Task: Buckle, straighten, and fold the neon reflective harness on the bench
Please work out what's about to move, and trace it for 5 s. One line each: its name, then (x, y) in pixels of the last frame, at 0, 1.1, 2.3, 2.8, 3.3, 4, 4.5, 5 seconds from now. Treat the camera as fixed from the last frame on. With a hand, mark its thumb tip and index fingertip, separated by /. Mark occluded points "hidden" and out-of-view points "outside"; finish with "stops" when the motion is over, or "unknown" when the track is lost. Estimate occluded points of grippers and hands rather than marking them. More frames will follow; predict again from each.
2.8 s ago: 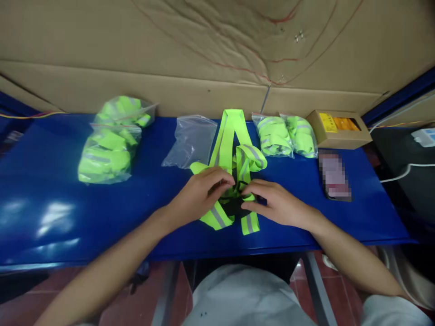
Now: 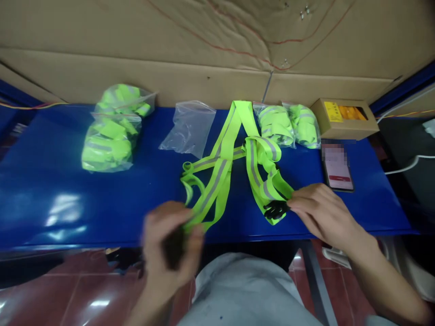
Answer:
neon reflective harness: (235, 163) (240, 164) (246, 158) (249, 161) (249, 167) stops
right hand: (295, 207)/(285, 208) (249, 227)/(242, 198) (266, 177)/(258, 171) (266, 184)/(260, 182) (266, 185)/(258, 183) (265, 185)/(268, 179) (266, 182)/(268, 173) (262, 185)/(267, 180)

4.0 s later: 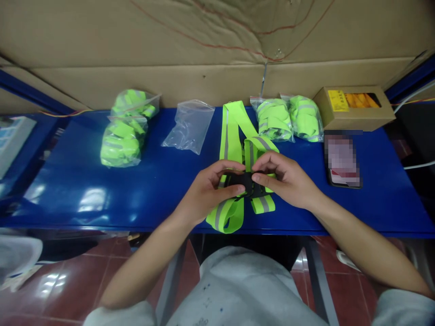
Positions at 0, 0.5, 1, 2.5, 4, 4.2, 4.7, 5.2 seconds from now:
neon reflective harness: (241, 159) (241, 161) (239, 160) (236, 164) (205, 184) (211, 188) (216, 149) (224, 156)
left hand: (247, 189)/(244, 170) (235, 172)/(237, 172) (229, 168)/(237, 171) (225, 184)/(228, 180) (151, 214)/(149, 198) (168, 226)/(159, 215) (217, 253)/(237, 245) (230, 233)/(243, 227)
right hand: (250, 177)/(255, 172) (252, 174)/(257, 166) (247, 177)/(255, 172) (250, 195)/(243, 174) (251, 139)/(245, 126) (225, 126)/(234, 112) (244, 37)/(231, 20) (220, 105)/(200, 75)

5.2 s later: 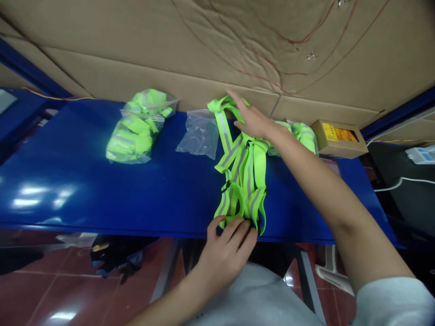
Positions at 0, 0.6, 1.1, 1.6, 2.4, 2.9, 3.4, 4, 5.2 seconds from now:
neon reflective harness: (241, 165) (241, 170) (236, 164) (233, 160) (240, 166) (244, 167) (247, 173) (251, 172) (254, 184)
left hand: (244, 237)/(255, 232) (256, 241)/(255, 240) (252, 232)/(258, 226) (221, 174)/(215, 162) (198, 171)/(200, 167) (206, 178)/(215, 176) (257, 135)/(250, 153) (267, 136)/(256, 140) (284, 145)/(270, 158)
right hand: (238, 120)/(226, 93) (236, 135)/(239, 118) (234, 113)/(234, 110) (236, 193)/(229, 182) (252, 199)/(248, 199) (259, 175)/(250, 165) (264, 147)/(251, 147) (263, 152)/(267, 155) (281, 131)/(283, 146)

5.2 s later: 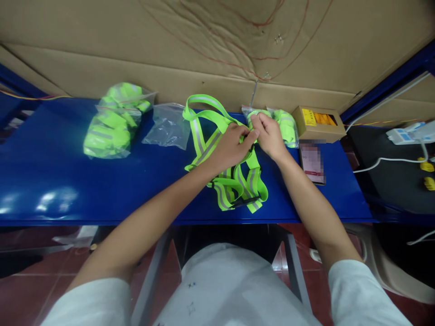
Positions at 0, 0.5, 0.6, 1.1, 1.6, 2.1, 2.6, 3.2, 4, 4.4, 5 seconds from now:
neon reflective harness: (231, 170) (228, 167) (227, 167) (233, 143) (227, 141) (227, 139) (224, 138) (226, 139) (228, 154) (230, 153) (224, 150)
left hand: (258, 130)/(245, 143) (248, 118)/(235, 132) (246, 121)/(234, 135) (254, 152)/(239, 165) (249, 161)/(237, 162) (247, 159)/(241, 164) (247, 154)/(239, 162) (247, 153)/(234, 161) (233, 116)/(223, 119) (237, 92)/(227, 100) (207, 159)/(210, 158)
right hand: (251, 115)/(258, 132) (237, 82)/(244, 102) (240, 79)/(244, 97) (247, 73)/(247, 87) (254, 123)/(254, 135) (244, 158)/(228, 162) (236, 147)/(231, 153) (240, 131)/(234, 130) (240, 204)/(235, 209) (239, 205)/(235, 209) (254, 188)/(242, 181)

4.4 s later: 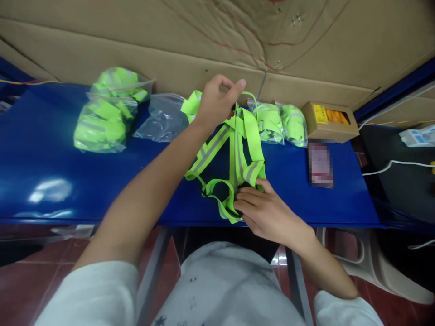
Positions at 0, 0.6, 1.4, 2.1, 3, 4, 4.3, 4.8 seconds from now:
neon reflective harness: (235, 152) (228, 148) (227, 143) (231, 150) (226, 148) (223, 163) (228, 162) (225, 168)
left hand: (244, 83)/(233, 92) (210, 158)/(213, 158) (225, 183)/(230, 182) (202, 177)/(211, 179) (224, 205)/(233, 203) (239, 236)/(249, 224) (242, 239)/(251, 225) (235, 236)/(248, 221)
right hand: (243, 208)/(238, 212) (260, 191)/(247, 183) (242, 191)/(241, 197) (270, 196)/(260, 182) (253, 165)/(242, 162) (218, 129)/(219, 130) (223, 132)/(234, 110) (242, 155)/(222, 166)

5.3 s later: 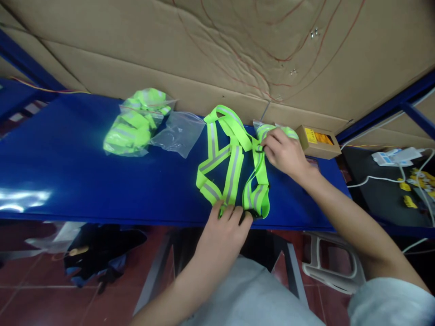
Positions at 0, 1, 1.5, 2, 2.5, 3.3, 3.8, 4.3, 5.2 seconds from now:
neon reflective harness: (235, 165) (236, 177) (234, 174) (233, 174) (237, 173) (242, 162) (241, 161) (241, 161) (237, 161)
left hand: (234, 223)/(247, 215) (250, 154)/(247, 140) (251, 133)/(249, 131) (260, 131)/(257, 125) (251, 142)/(254, 137) (261, 212)/(250, 194) (241, 211)/(238, 194) (230, 201)/(234, 188) (235, 222)/(238, 220)
right hand: (265, 146)/(256, 146) (260, 181)/(267, 184) (255, 160)/(256, 158) (255, 161)/(255, 157) (255, 169)/(247, 172) (279, 166)/(272, 168) (288, 169)/(285, 174) (286, 169)/(283, 175) (271, 179)/(268, 174)

